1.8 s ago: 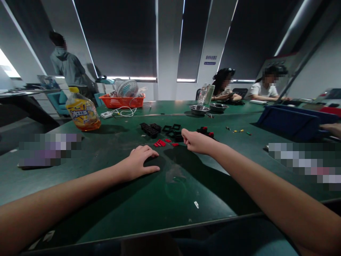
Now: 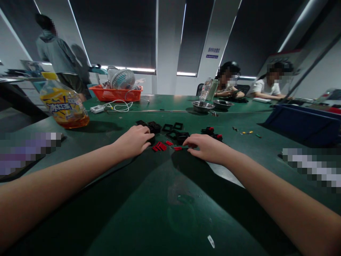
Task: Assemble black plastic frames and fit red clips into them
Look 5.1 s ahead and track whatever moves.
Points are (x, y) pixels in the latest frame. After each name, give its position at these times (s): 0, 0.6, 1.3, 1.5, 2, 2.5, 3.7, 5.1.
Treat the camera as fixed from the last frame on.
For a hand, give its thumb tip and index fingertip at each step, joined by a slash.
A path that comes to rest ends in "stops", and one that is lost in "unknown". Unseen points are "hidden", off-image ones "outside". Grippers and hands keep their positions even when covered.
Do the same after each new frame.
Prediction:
black plastic base block: (150, 139) (144, 147) (145, 151) (145, 153) (150, 163) (153, 170) (155, 170) (154, 173)
left hand: (149, 143)/(153, 138) (145, 151)/(144, 144) (147, 157)/(146, 150) (149, 159)/(146, 154) (154, 169)/(149, 164) (155, 174)/(154, 171) (158, 179)/(166, 175) (158, 177)/(162, 170)

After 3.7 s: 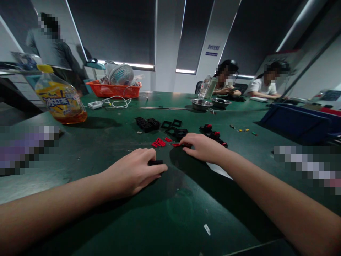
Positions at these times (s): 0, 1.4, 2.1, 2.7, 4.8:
black plastic base block: (155, 165) (153, 167) (154, 165) (156, 166) (162, 164)
left hand: (157, 174)/(165, 170) (157, 171)/(161, 165) (159, 170)/(162, 160) (160, 172)/(158, 161) (134, 166)/(136, 159)
right hand: (183, 148)/(179, 148) (183, 148)/(179, 147) (183, 148)/(178, 147) (183, 147)/(178, 147) (182, 139)/(178, 126)

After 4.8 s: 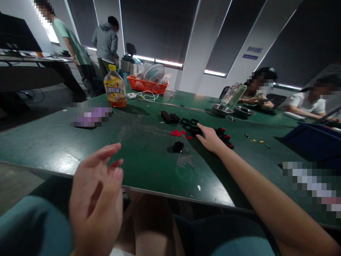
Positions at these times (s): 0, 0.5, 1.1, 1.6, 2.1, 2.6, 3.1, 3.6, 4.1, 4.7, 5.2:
black plastic rectangular frame: (196, 132) (197, 131) (198, 130) (195, 132) (192, 141) (195, 144) (195, 145) (193, 144) (190, 142) (189, 140) (188, 141)
left hand: (166, 137)/(165, 135) (184, 154)/(182, 138) (179, 149)/(181, 143) stops
right hand: (196, 134)/(196, 124) (198, 134)/(195, 126) (198, 134)/(198, 122) (195, 136)/(192, 127) (189, 145)/(185, 134) (203, 142)/(189, 137) (197, 149)/(188, 142) (193, 148)/(190, 141) (191, 146)/(188, 140) (189, 144)/(188, 138) (187, 146)/(186, 140)

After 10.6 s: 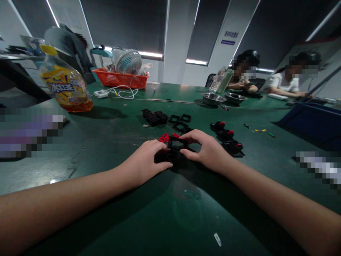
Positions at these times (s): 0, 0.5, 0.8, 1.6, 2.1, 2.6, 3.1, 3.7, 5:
black plastic rectangular frame: (179, 144) (172, 149) (172, 150) (172, 151) stops
left hand: (167, 163)/(168, 155) (168, 163)/(165, 158) (169, 164)/(168, 146) (170, 160)/(171, 144) (170, 161)/(170, 148) stops
right hand: (182, 150)/(179, 141) (177, 157)/(174, 146) (177, 158)/(173, 147) (178, 159)/(174, 147) (177, 160)/(173, 147) stops

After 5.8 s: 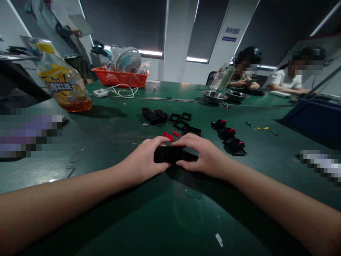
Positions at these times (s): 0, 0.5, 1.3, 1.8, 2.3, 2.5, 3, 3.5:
left hand: (167, 164)/(170, 143) (166, 163)/(171, 145) (165, 163)/(171, 146) (169, 164)/(171, 147) (170, 163)/(170, 150) stops

